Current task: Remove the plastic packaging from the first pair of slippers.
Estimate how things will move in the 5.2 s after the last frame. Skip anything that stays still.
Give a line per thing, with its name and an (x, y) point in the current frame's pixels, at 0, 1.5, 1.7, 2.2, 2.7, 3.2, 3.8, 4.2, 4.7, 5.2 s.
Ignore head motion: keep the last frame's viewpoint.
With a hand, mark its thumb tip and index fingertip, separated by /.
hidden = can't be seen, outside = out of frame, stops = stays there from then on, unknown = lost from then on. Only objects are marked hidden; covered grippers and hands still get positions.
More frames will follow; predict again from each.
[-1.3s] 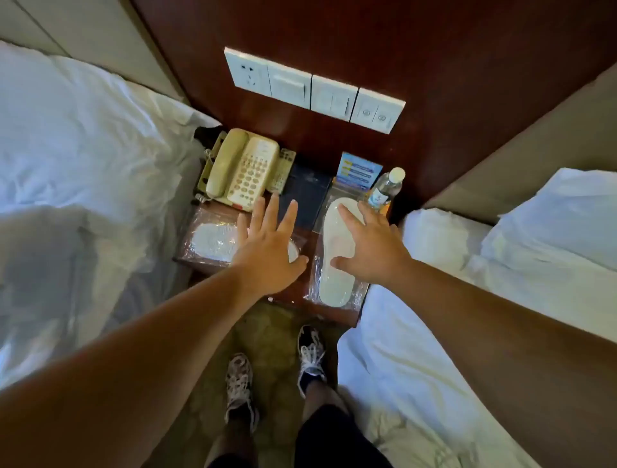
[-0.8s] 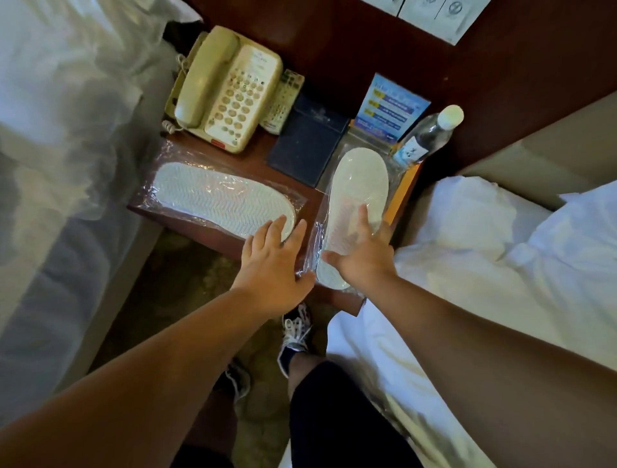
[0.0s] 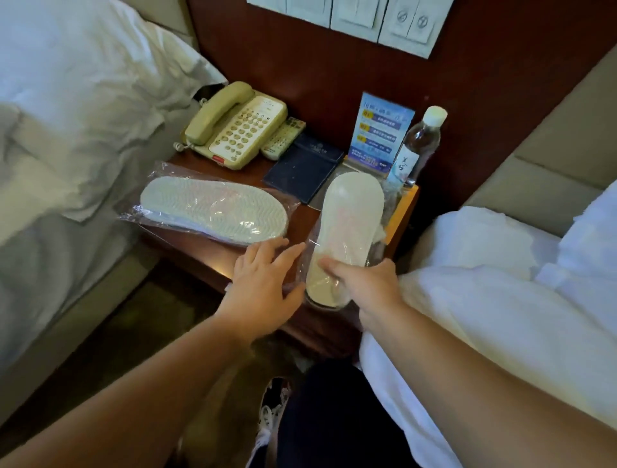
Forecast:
pair of slippers with dark trim: (345, 236) outside hidden hidden hidden hidden hidden hidden hidden hidden
clear plastic bag: (344, 238) outside hidden hidden hidden hidden hidden hidden hidden hidden
left hand: (304, 279)/(301, 241) outside/(123, 208) (1, 247)/(96, 222) outside/(57, 248) outside/(36, 283) outside/(71, 299) unknown

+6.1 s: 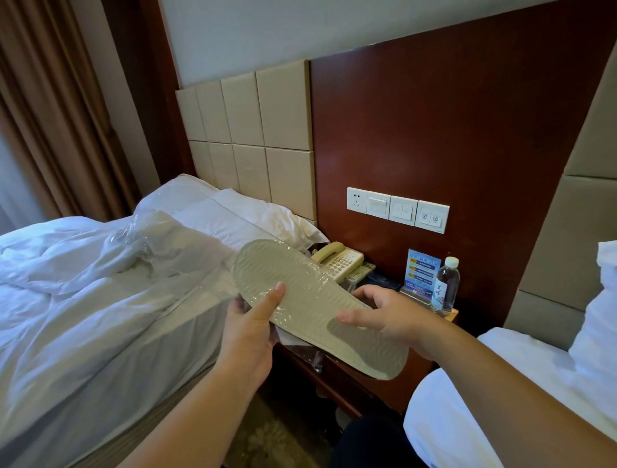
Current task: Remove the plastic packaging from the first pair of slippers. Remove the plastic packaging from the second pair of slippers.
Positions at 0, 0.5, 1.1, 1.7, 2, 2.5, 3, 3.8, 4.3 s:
pair of slippers with dark trim: (318, 309) (337, 321) (367, 339) (397, 307) (407, 311) (397, 328) (391, 338) (398, 342) (398, 342)
clear plastic bag: (222, 280) (229, 259) (251, 238) (317, 278) (370, 328) (378, 353) stops
clear plastic bag: (337, 321) (337, 321) (337, 321) (337, 321) (337, 321) (337, 321) (337, 321) (286, 264) (283, 245)
white slipper with grey logo: (334, 311) (334, 311) (334, 311) (334, 311) (334, 311) (334, 311) (334, 311) (307, 298) (306, 287)
left hand: (284, 289)/(267, 281) (292, 282)/(249, 278) (283, 285)/(258, 267) (323, 308)/(304, 287) (367, 343)/(356, 321) (388, 362)/(364, 326) (335, 345)/(325, 325) (284, 342)/(280, 330) (287, 322)/(282, 314)
right hand: (336, 316)/(341, 304) (349, 325)/(348, 308) (381, 340)/(372, 322) (409, 305)/(406, 313) (416, 303)/(412, 312) (403, 325)/(410, 312) (388, 342)/(389, 313) (326, 325)/(339, 300) (320, 321)/(337, 270)

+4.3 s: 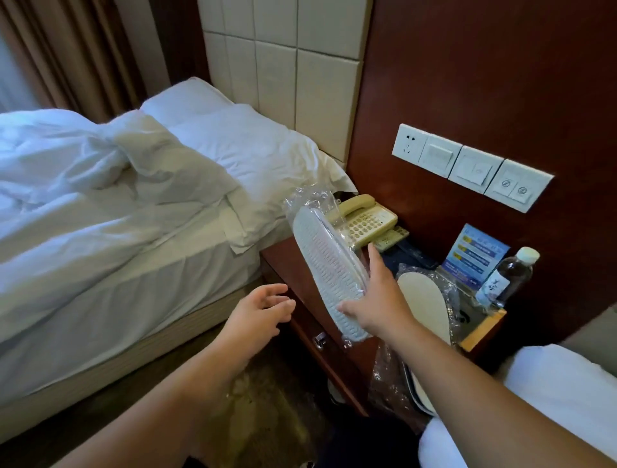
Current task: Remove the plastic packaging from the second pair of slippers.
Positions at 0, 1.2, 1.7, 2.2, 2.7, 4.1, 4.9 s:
clear plastic bag: (326, 265) (304, 345) (285, 374) (260, 405) (300, 281) (260, 211) (297, 203)
white slipper with grey logo: (331, 272) (307, 337) (287, 346) (266, 386) (297, 273) (287, 235) (331, 255)
left hand: (292, 300)/(287, 286) (314, 334)/(310, 287) (285, 336)/(287, 299) (277, 364)/(290, 308) (252, 234)/(200, 147) (257, 173)/(202, 165) (279, 210)/(287, 213)
right hand: (336, 305)/(371, 242) (426, 187)/(389, 166) (421, 239)/(391, 247) (390, 322)/(356, 247) (417, 264)/(406, 241) (347, 299)/(352, 254) (357, 334)/(368, 222)

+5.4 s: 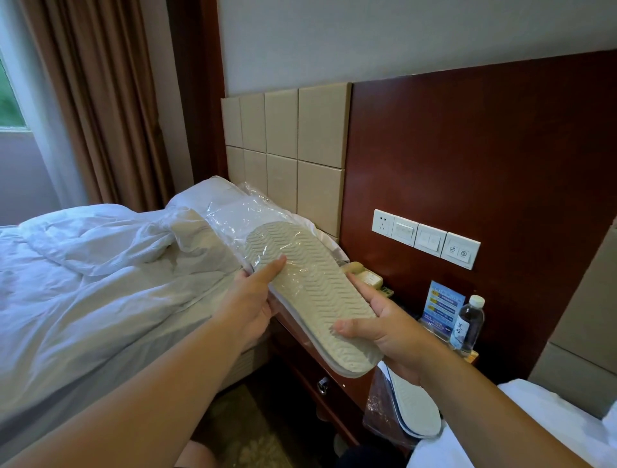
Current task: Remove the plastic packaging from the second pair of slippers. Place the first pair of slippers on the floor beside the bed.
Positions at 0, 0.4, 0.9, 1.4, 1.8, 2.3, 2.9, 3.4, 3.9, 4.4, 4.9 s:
clear plastic bag: (280, 256) (272, 258) (280, 270) (270, 256) (315, 284) (349, 311) (355, 377) stops
white slipper with grey logo: (312, 297) (313, 302) (328, 332) (365, 357) (397, 343) (407, 341) (390, 334) (371, 322) (360, 299) (387, 290) (379, 294)
white slipper with grey logo: hidden hidden hidden (354, 377) (382, 355) (393, 350) (376, 342) (354, 332) (341, 311) (312, 289) (309, 289)
left hand: (289, 260)/(284, 259) (307, 276)/(301, 275) (310, 296)/(301, 300) (282, 302)/(270, 297) (302, 328)/(295, 318) (335, 351)/(324, 348) (369, 327)/(370, 335) (356, 329)/(368, 330) (338, 316)/(348, 312) (293, 300)/(305, 295) (290, 299)/(303, 295)
right hand: (334, 333)/(337, 274) (331, 326)/(334, 289) (332, 329)/(347, 308) (373, 359)/(370, 340) (405, 343)/(404, 336) (412, 338)/(416, 337) (396, 330)/(397, 330) (376, 322)/(388, 311) (350, 332)/(373, 278) (386, 295)/(392, 279) (381, 301)/(381, 284)

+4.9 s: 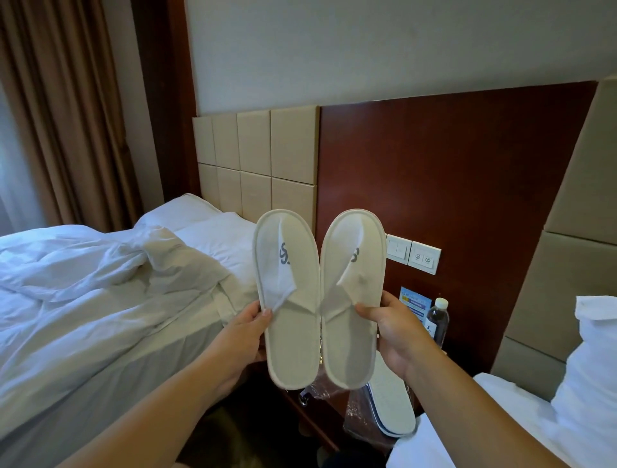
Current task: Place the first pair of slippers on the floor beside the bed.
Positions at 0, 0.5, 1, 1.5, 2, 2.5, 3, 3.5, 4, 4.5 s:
white slipper with grey logo: (352, 299) (316, 308) (320, 303) (301, 283) (309, 252) (300, 252) (302, 254) (261, 271) (249, 272) (254, 263)
white slipper with grey logo: (287, 299) (286, 302) (354, 275) (336, 260) (346, 248) (339, 249) (341, 251) (327, 271) (316, 273) (327, 263)
left hand: (269, 310)/(282, 305) (306, 308)/(312, 306) (317, 304)/(313, 275) (309, 269)/(311, 262) (297, 258)/(297, 236) (302, 256)/(305, 260) (300, 249)/(298, 249) (302, 269)/(287, 275) (281, 242)/(266, 259) (285, 253)/(275, 226)
right hand: (353, 305)/(353, 290) (330, 293)/(318, 292) (330, 280)/(323, 284) (310, 294)/(305, 286) (317, 267)/(314, 273) (319, 268)/(331, 283) (316, 265)/(320, 270) (323, 264)/(362, 219) (331, 257)/(353, 226) (329, 248)/(342, 238)

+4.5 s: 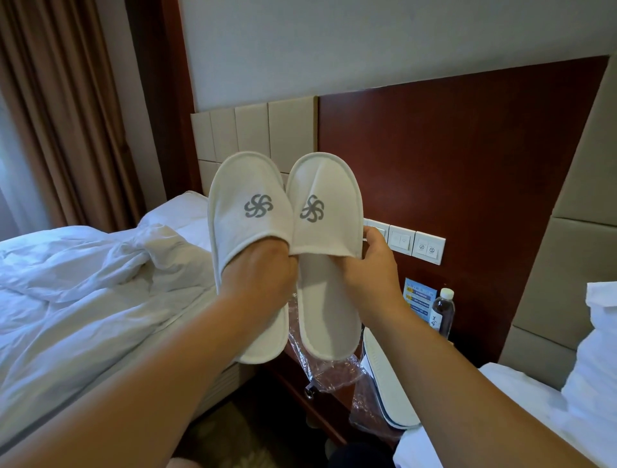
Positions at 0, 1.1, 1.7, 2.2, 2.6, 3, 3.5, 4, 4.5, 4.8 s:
white slipper with grey logo: (252, 258) (249, 285) (245, 293) (263, 273) (266, 267) (273, 274) (281, 278) (312, 305) (319, 300) (321, 303)
white slipper with grey logo: (326, 256) (317, 278) (327, 293) (327, 265) (332, 267) (338, 274) (339, 260) (340, 245) (335, 232) (337, 234)
left hand: (282, 247)/(271, 219) (276, 265)/(270, 281) (248, 306)/(256, 293) (271, 285)/(268, 274) (277, 284)/(269, 279) (279, 288)/(279, 291) (291, 289)/(293, 288) (243, 227)/(243, 238) (226, 218)/(252, 260) (226, 221)/(254, 262)
right hand: (327, 240)/(341, 229) (288, 278)/(280, 268) (322, 304)/(308, 278) (321, 289)/(328, 271) (318, 291)/(323, 271) (277, 279)/(302, 270) unknown

